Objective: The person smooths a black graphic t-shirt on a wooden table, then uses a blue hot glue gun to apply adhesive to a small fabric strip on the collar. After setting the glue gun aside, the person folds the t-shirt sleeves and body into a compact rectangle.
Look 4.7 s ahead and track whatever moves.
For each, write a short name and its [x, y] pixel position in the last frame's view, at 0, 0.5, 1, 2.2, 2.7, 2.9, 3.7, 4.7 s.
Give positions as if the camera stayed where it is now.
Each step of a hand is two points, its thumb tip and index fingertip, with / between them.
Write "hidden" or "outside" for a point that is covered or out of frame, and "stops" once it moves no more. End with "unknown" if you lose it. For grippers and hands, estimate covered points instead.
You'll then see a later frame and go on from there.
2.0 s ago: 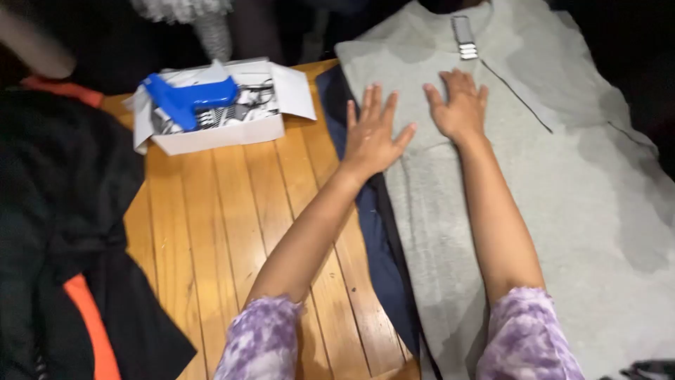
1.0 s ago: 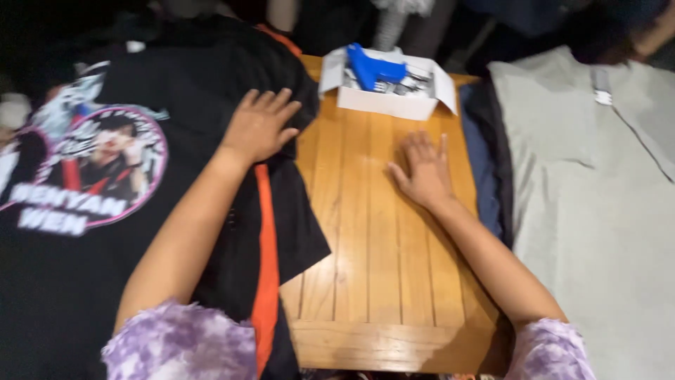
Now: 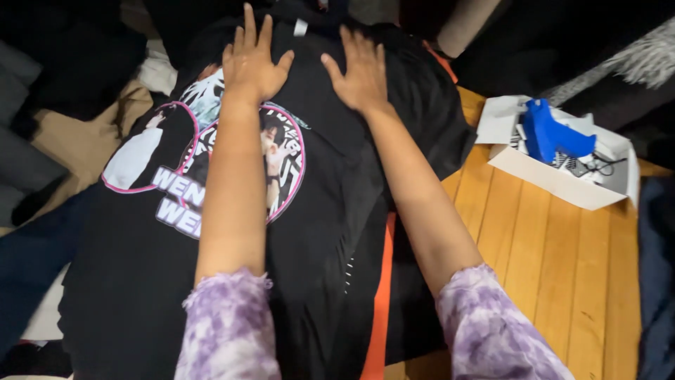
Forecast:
black graphic t-shirt: [243, 190] [243, 190] [233, 184] [224, 196] [221, 203] [221, 199] [209, 190] [271, 226]
left hand: [292, 52]/[267, 16] [300, 21]/[296, 11] [340, 63]/[331, 69] [332, 80]/[337, 87] [297, 76]/[274, 89] [290, 76]/[276, 95] [362, 96]/[371, 89] [385, 190]/[368, 176]
right hand: [324, 57]/[344, 27] [345, 47]/[359, 17] [330, 112]/[340, 131] [344, 133]/[326, 114] [312, 175]/[300, 182] [325, 165]/[311, 161] [326, 165]/[314, 161] [471, 196]/[462, 182]

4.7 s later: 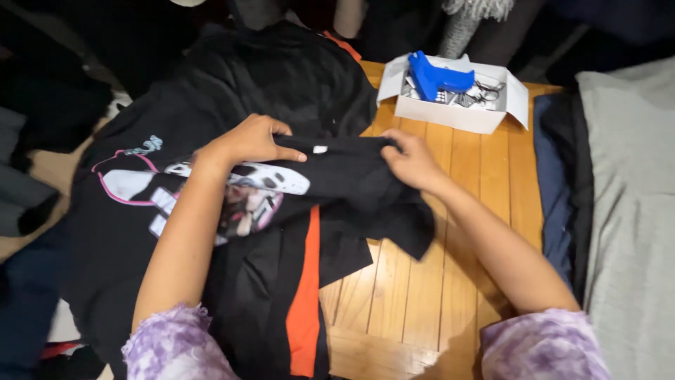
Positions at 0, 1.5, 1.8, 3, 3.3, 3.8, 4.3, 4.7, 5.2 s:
black graphic t-shirt: [227, 211] [393, 220] [390, 217] [412, 196] [414, 191] [443, 192] [438, 251] [446, 240] [443, 246]
left hand: [303, 156]/[292, 150] [346, 84]/[335, 78] [297, 98]/[286, 107] [351, 159]/[313, 153] [349, 181]/[329, 172] [331, 187]/[329, 195] [370, 158]/[373, 146] [354, 141]/[352, 129] [357, 160]/[362, 132]
right hand: [387, 148]/[376, 138] [552, 196]/[561, 192] [570, 160]/[584, 154] [503, 195]/[530, 219] [494, 181]/[492, 179] [560, 214]/[570, 219] [534, 181]/[550, 153] [590, 164]/[594, 165] [523, 194]/[533, 171]

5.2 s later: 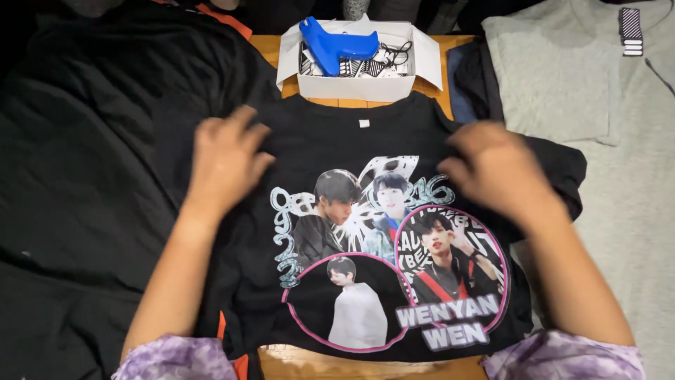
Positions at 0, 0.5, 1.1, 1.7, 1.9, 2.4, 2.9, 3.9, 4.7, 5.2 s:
black graphic t-shirt: [374, 237] [372, 253] [375, 250] stops
left hand: [268, 160]/[264, 129] [289, 170]/[274, 174] [323, 150]/[308, 148] [331, 145]/[309, 154] [297, 135]/[282, 135] [269, 125]/[283, 110] [313, 135]/[312, 121] [375, 158]/[385, 120] [352, 139]/[359, 148] [352, 122]/[347, 113]
right hand: [445, 168]/[452, 140] [402, 229]/[406, 218] [429, 122]/[431, 119] [448, 108]/[445, 108] [449, 107]/[446, 109] [456, 102]/[453, 113] [439, 120]/[438, 123] [406, 145]/[398, 146] [436, 143]/[429, 128] [413, 166]/[418, 156]

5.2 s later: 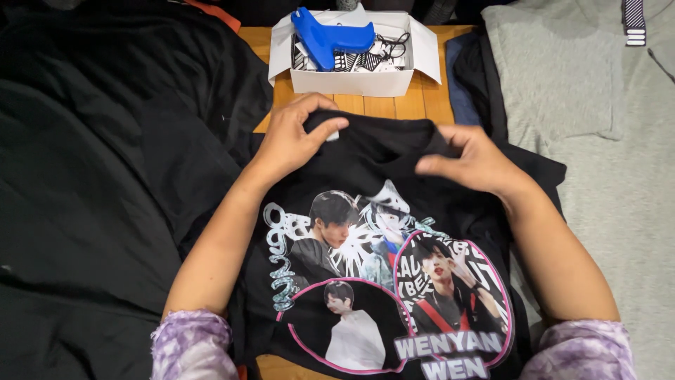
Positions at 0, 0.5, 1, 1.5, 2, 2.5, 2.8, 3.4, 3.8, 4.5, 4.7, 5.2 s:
blue tagging gun: [329, 38] [329, 38] [329, 38] [329, 38] [329, 38] [329, 38] [326, 42] [360, 41] [420, 103] [417, 97] [418, 95] [412, 99]
left hand: [346, 121]/[340, 112] [289, 112]/[283, 107] [271, 102]/[264, 80] [334, 129]/[332, 128] [330, 129]/[322, 133] [331, 122]/[327, 123] [328, 120]/[324, 122] [328, 119]/[325, 116] [322, 100]/[325, 96] [302, 40]/[306, 47] [308, 31]/[298, 36] [299, 40]/[305, 31]
right hand: [412, 166]/[416, 155] [486, 87]/[499, 95] [384, 165]/[385, 147] [363, 152]/[364, 144] [345, 172]/[362, 179] [357, 72]/[362, 61] [344, 60]/[330, 20] [364, 59]/[358, 23] [380, 104]/[382, 99] [394, 100]/[393, 96] [395, 98]/[394, 95] [387, 102]/[385, 98]

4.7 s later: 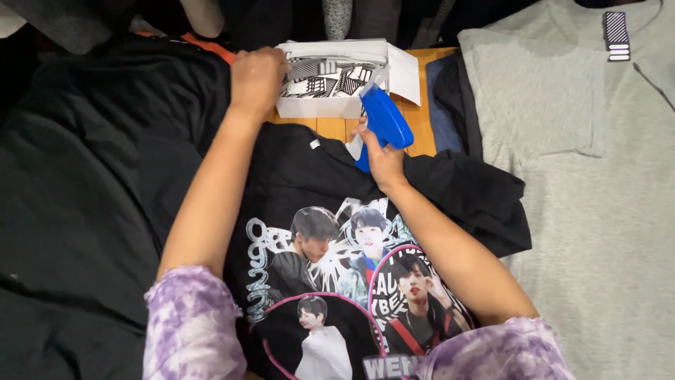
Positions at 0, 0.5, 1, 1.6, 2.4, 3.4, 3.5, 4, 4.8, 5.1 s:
blue tagging gun: [383, 121] [377, 125] [355, 135] [353, 144] [359, 139] [352, 139] [352, 141] [356, 141] [361, 161] [360, 162]
black-and-white striped tag: [308, 69] [297, 76] [319, 125] [314, 126] [329, 129] [323, 140] [323, 141] [326, 143] [332, 165] [329, 164]
left hand: [288, 66]/[279, 70] [273, 75]/[278, 67] [303, 132]/[302, 121] [305, 135]/[307, 120] [301, 144]/[307, 127] [307, 144]/[320, 145] [316, 151]/[320, 144] [319, 160]/[322, 142] [321, 157]/[324, 136] [321, 159]/[322, 136]
right hand: [362, 124]/[363, 121] [354, 128]/[354, 125] [332, 141]/[328, 140] [324, 153]/[324, 150] [337, 143]/[328, 146] [333, 149]/[327, 156] [333, 149]/[327, 156] [339, 151]/[331, 161] [344, 173]/[339, 181] [341, 176]/[337, 183]

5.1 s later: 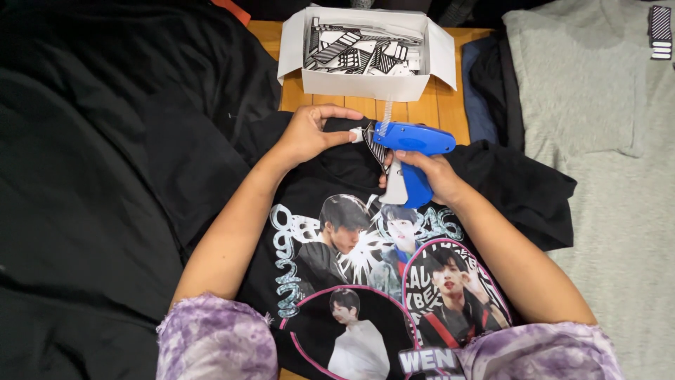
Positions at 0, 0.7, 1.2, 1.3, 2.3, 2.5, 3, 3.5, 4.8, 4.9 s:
blue tagging gun: [412, 146] [411, 149] [420, 152] [422, 150] [423, 155] [423, 156] [418, 150] [445, 127] [349, 73] [324, 33]
black-and-white striped tag: [374, 146] [375, 138] [382, 138] [382, 138] [387, 158] [387, 159] [381, 151] [363, 137] stops
left hand: [358, 138]/[360, 114] [367, 122]/[378, 109] [362, 116]/[356, 103] [367, 113]/[368, 99] [383, 134]/[382, 122] [380, 133]/[380, 121] [365, 126]/[375, 123] [346, 109]/[349, 120] [317, 69]/[325, 84] [297, 35]/[304, 53]
right hand: [388, 160]/[378, 166] [371, 157]/[375, 160] [384, 158]/[377, 157] [391, 158]/[375, 160] [409, 149]/[390, 174] [408, 147]/[393, 175] [399, 143]/[391, 171] [430, 116]/[409, 137] [452, 94]/[453, 88] [457, 58]/[461, 50]

